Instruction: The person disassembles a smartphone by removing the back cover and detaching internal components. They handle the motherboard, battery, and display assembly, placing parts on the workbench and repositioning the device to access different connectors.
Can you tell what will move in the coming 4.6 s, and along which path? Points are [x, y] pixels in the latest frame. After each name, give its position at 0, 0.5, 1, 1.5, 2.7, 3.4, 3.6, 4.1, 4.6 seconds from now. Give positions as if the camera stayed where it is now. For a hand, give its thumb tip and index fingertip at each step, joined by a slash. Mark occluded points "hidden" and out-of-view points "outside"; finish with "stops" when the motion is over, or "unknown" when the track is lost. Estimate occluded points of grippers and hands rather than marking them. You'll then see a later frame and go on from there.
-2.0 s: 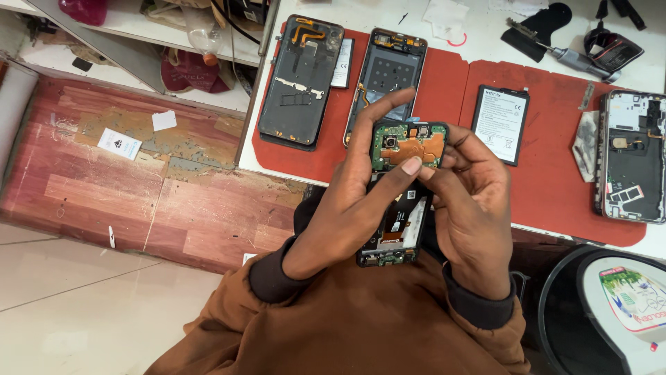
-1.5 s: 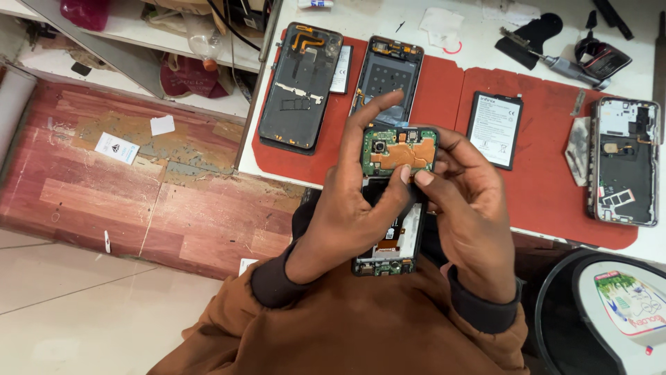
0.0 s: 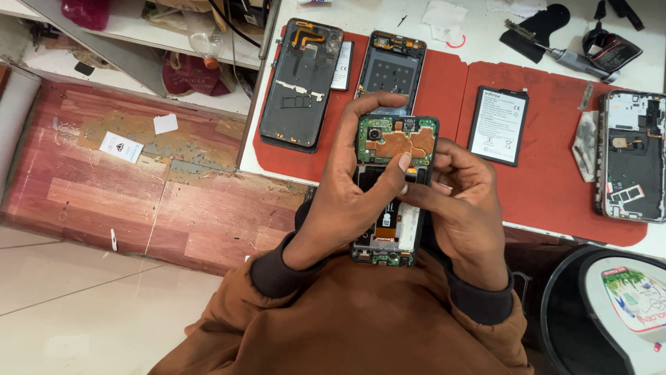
open smartphone with green motherboard: [391, 191] [387, 191] [387, 192] [388, 190] [384, 185] [388, 174] [388, 176] [387, 167] [388, 170]
Infinix battery with white label: [498, 125] [498, 125] [498, 125] [498, 125] [496, 127] [494, 119] [491, 148] [394, 196] [391, 190]
left hand: [406, 162]/[393, 101] [403, 164]/[392, 107] [400, 161]/[390, 103] [403, 158]/[387, 104] [379, 137]/[382, 96] [354, 122]/[357, 77] [363, 116]/[386, 88] [330, 122]/[383, 102] [334, 124]/[382, 97]
right hand: [404, 186]/[412, 151] [406, 180]/[408, 152] [402, 178]/[406, 153] [420, 163]/[415, 139] [463, 135]/[526, 122] [483, 124]/[502, 118] [495, 155]/[498, 138] [409, 208]/[418, 175] [408, 197]/[435, 160]

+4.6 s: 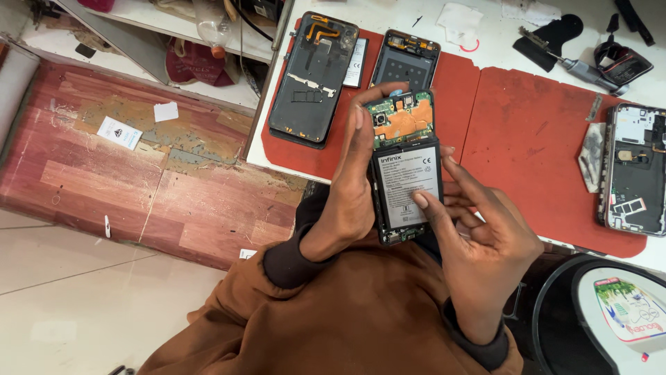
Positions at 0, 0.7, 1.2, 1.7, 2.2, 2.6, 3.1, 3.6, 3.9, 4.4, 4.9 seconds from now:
open smartphone with green motherboard: [404, 167] [403, 167] [399, 162] [406, 165] [414, 161] [428, 174] [425, 180] [431, 180] [435, 179] [457, 176] [455, 172]
Infinix battery with white label: [408, 187] [411, 192] [409, 187] [412, 190] [416, 183] [423, 198] [418, 205] [418, 202] [424, 201] hidden hidden
left hand: [353, 117]/[401, 93] [396, 180]/[387, 93] [399, 170]/[378, 75] [416, 162]/[397, 79] [429, 170]/[418, 114] [434, 190]/[445, 134] [431, 183]/[433, 139] [442, 194]/[438, 134] [444, 196]/[435, 122] [454, 210]/[449, 129] [467, 198]/[451, 112]
right hand: [422, 195]/[452, 158] [409, 201]/[446, 170] [418, 223]/[449, 158] [425, 215]/[440, 184] [429, 214]/[440, 184] [513, 168]/[534, 148] [448, 162]/[459, 150] [462, 166]/[456, 165] [478, 168]/[463, 167] [468, 168]/[474, 168] [456, 173]/[466, 167]

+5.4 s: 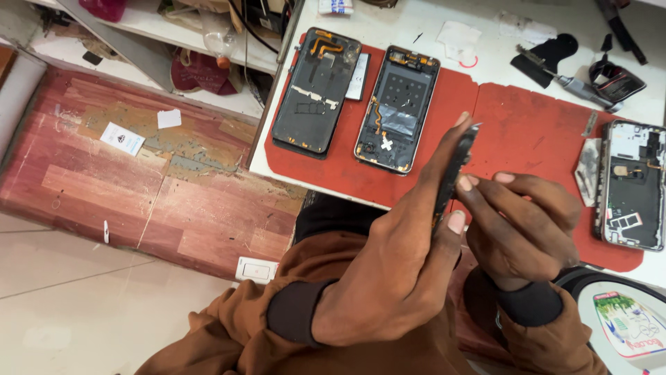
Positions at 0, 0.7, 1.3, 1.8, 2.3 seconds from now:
open smartphone with green motherboard: [451, 182] [435, 182] [443, 202] [445, 195] [451, 198]
Infinix battery with white label: hidden [430, 204] [431, 230] [430, 219] hidden
left hand: [450, 219]/[449, 126] [439, 206]/[436, 125] [445, 210]/[452, 146] [445, 220]/[445, 157] [446, 221]/[463, 164]
right hand: [456, 187]/[462, 179] [473, 183]/[455, 173] [492, 189]/[498, 121] [470, 190]/[469, 130] [481, 196]/[488, 134]

